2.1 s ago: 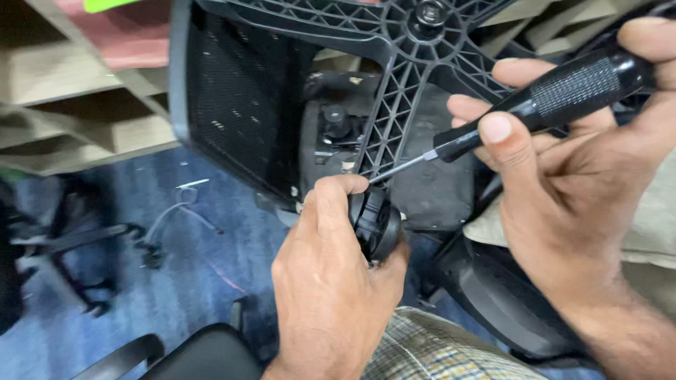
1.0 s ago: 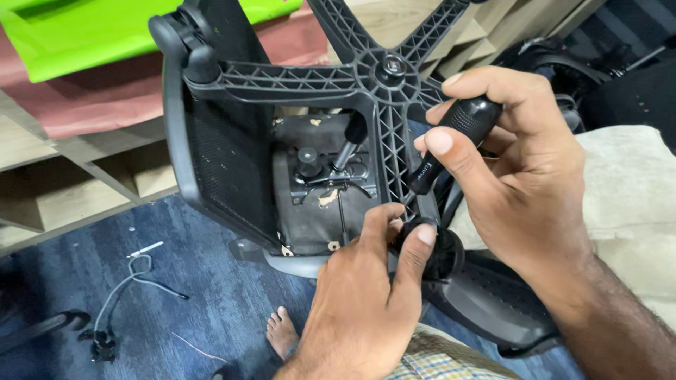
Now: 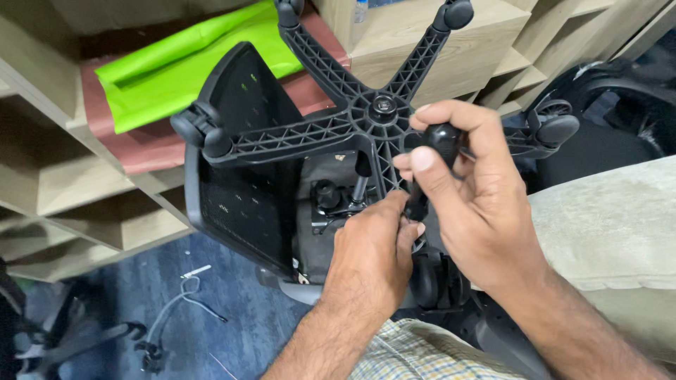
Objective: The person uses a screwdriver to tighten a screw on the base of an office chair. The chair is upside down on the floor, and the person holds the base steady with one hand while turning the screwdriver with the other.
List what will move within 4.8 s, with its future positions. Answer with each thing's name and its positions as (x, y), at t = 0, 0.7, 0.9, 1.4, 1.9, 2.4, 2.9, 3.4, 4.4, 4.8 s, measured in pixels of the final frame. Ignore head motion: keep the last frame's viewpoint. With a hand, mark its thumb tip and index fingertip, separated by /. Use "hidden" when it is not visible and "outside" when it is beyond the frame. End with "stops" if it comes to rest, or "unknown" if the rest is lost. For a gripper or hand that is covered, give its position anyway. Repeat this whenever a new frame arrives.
black-handled screwdriver: (431, 164) (431, 167) (434, 167) (435, 167) (434, 169) (431, 177) (429, 171) (436, 164) (421, 167) (463, 174)
left hand: (416, 227)/(408, 204) (432, 207)/(414, 188) (438, 209)/(414, 182) (438, 205)/(429, 174) (435, 219)/(426, 191) (435, 222)/(421, 189) (424, 218)/(417, 177) (432, 211)/(430, 178) (426, 221)/(421, 186) (451, 219)/(424, 190)
right hand: (418, 155)/(424, 108) (421, 180)/(428, 123) (416, 176)/(429, 122) (416, 176)/(427, 116) (429, 184)/(432, 129) (421, 183)/(430, 136) (416, 186)/(432, 130) (431, 184)/(443, 126) (410, 188)/(418, 127) (437, 198)/(449, 126)

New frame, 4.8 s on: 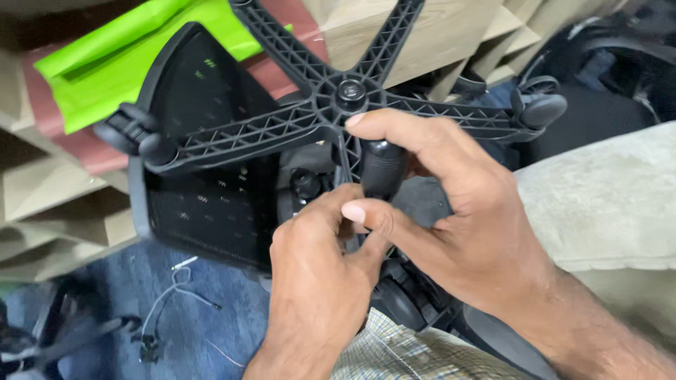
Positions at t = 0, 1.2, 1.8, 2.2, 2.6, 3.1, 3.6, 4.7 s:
black-handled screwdriver: (380, 179) (346, 182) (390, 161) (389, 158) (411, 156) (411, 183) (381, 165) (420, 138)
black office chair with five-spoke base: (340, 132) (335, 134) (323, 132) (324, 133) (319, 129) (325, 124) (320, 124) (335, 126)
left hand: (389, 221)/(363, 190) (355, 262)/(349, 220) (358, 248)/(361, 234) (357, 250)/(352, 244) (356, 244)/(354, 242) (332, 263)/(356, 240) (318, 274)/(349, 230) (365, 248)/(373, 224)
right hand: (355, 207)/(361, 126) (329, 206)/(329, 116) (370, 188)/(402, 88) (368, 189)/(397, 91) (390, 188)/(423, 91) (392, 204)/(425, 125) (360, 177)/(378, 116) (402, 147)/(405, 87)

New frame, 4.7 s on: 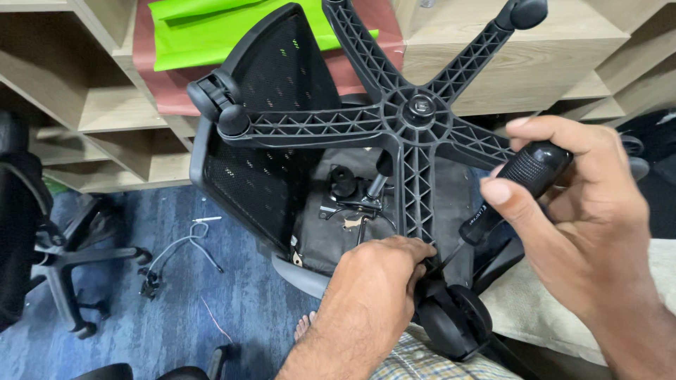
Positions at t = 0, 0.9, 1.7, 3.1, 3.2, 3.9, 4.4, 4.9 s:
black-handled screwdriver: (514, 185) (499, 188) (474, 210) (471, 184) (474, 182) (489, 201) (487, 210) (483, 210)
black office chair with five-spoke base: (401, 139) (388, 143) (366, 150) (415, 151) (411, 152) (416, 157) (424, 164) (424, 164)
left hand: (413, 272)/(427, 251) (402, 280)/(424, 261) (387, 276)/(387, 277) (440, 253)/(433, 238) (440, 249)/(431, 235) (451, 271)/(437, 245) (478, 250)/(452, 211) (464, 261)/(462, 205)
right hand: (491, 188)/(517, 131) (477, 204)/(518, 116) (443, 231)/(503, 150) (475, 196)/(463, 132) (470, 194)/(465, 128) (471, 216)/(483, 140) (456, 231)/(476, 153) (456, 234)/(481, 155)

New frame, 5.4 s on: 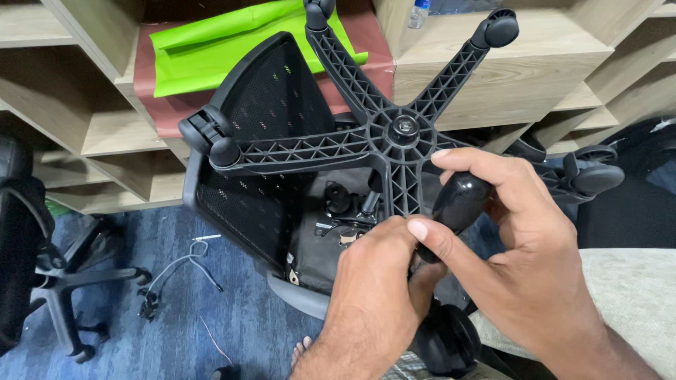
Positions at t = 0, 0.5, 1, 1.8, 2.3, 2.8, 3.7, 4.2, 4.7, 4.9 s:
black-handled screwdriver: (454, 211) (449, 208) (446, 206) (499, 194) (475, 211) (469, 203) (491, 193) (501, 184) stops
black office chair with five-spoke base: (387, 161) (387, 161) (387, 161) (383, 163) (387, 161) (387, 160) (391, 161) (399, 154) (403, 155) (408, 158)
left hand: (437, 270)/(428, 231) (438, 262)/(430, 215) (442, 264)/(429, 226) (419, 279)/(420, 246) (423, 281)/(424, 260) (423, 279)/(423, 258) (438, 272)/(438, 246) (460, 271)/(448, 236) (461, 268)/(448, 262) (458, 265)/(441, 254)
right hand: (421, 226)/(443, 157) (423, 232)/(447, 148) (421, 228)/(440, 148) (477, 224)/(530, 121) (455, 238)/(475, 159) (447, 220)/(461, 153) (470, 203)/(484, 127) (483, 197)/(491, 129) (489, 205)/(502, 127) (477, 199)/(507, 133)

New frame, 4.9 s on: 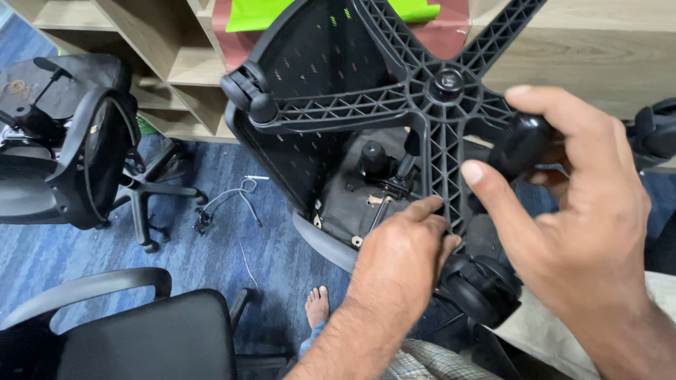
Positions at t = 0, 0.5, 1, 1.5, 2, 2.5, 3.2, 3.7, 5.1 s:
black-handled screwdriver: (512, 156) (535, 173) (542, 145) (499, 143) (487, 130) (484, 127) (489, 127) (492, 129) (487, 134)
black office chair with five-spoke base: (427, 119) (428, 120) (416, 121) (411, 120) (410, 114) (413, 118) (417, 121) (408, 111) (408, 111)
left hand: (454, 240)/(441, 227) (457, 251)/(443, 231) (439, 233)/(436, 222) (432, 229)/(429, 223) (429, 227)/(439, 200) (443, 219)/(446, 210) (465, 200)/(459, 195) (475, 180)/(494, 134) (476, 208)/(463, 163)
right hand: (479, 169)/(524, 98) (502, 197)/(570, 116) (512, 169)/(614, 74) (472, 170)/(540, 78) (476, 142)/(507, 74) (472, 137)/(501, 61) (460, 147)/(500, 73) (475, 150)/(512, 71) (462, 142)/(496, 77)

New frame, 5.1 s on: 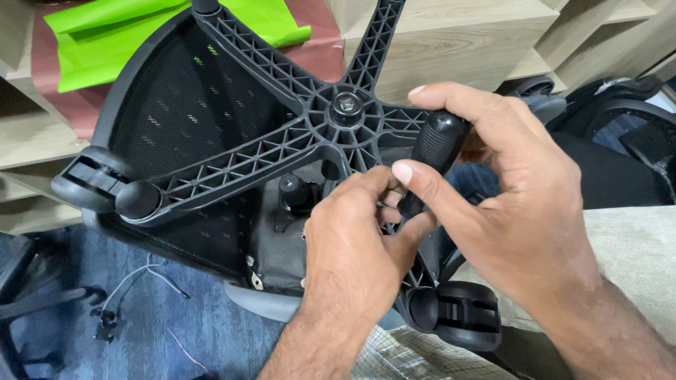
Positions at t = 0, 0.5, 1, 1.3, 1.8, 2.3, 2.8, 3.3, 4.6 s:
black-handled screwdriver: (431, 156) (432, 162) (434, 160) (426, 164) (435, 170) (490, 148) (450, 151) (447, 144) (431, 123)
black office chair with five-spoke base: (335, 146) (335, 146) (335, 146) (335, 146) (333, 145) (336, 144) (329, 142) (335, 140) (344, 133)
left hand: (432, 223)/(402, 179) (422, 228)/(395, 208) (413, 230)/(390, 205) (417, 234)/(410, 206) (414, 243)/(399, 207) (411, 245)/(411, 222) (404, 239)/(406, 215) (403, 241)/(412, 216) (419, 223)/(410, 204)
right hand: (407, 168)/(424, 97) (403, 184)/(428, 95) (401, 185)/(431, 95) (411, 196)/(432, 99) (419, 189)/(451, 97) (469, 160)/(530, 72) (427, 164)/(459, 96) (414, 150)/(433, 90) (415, 137)/(425, 53)

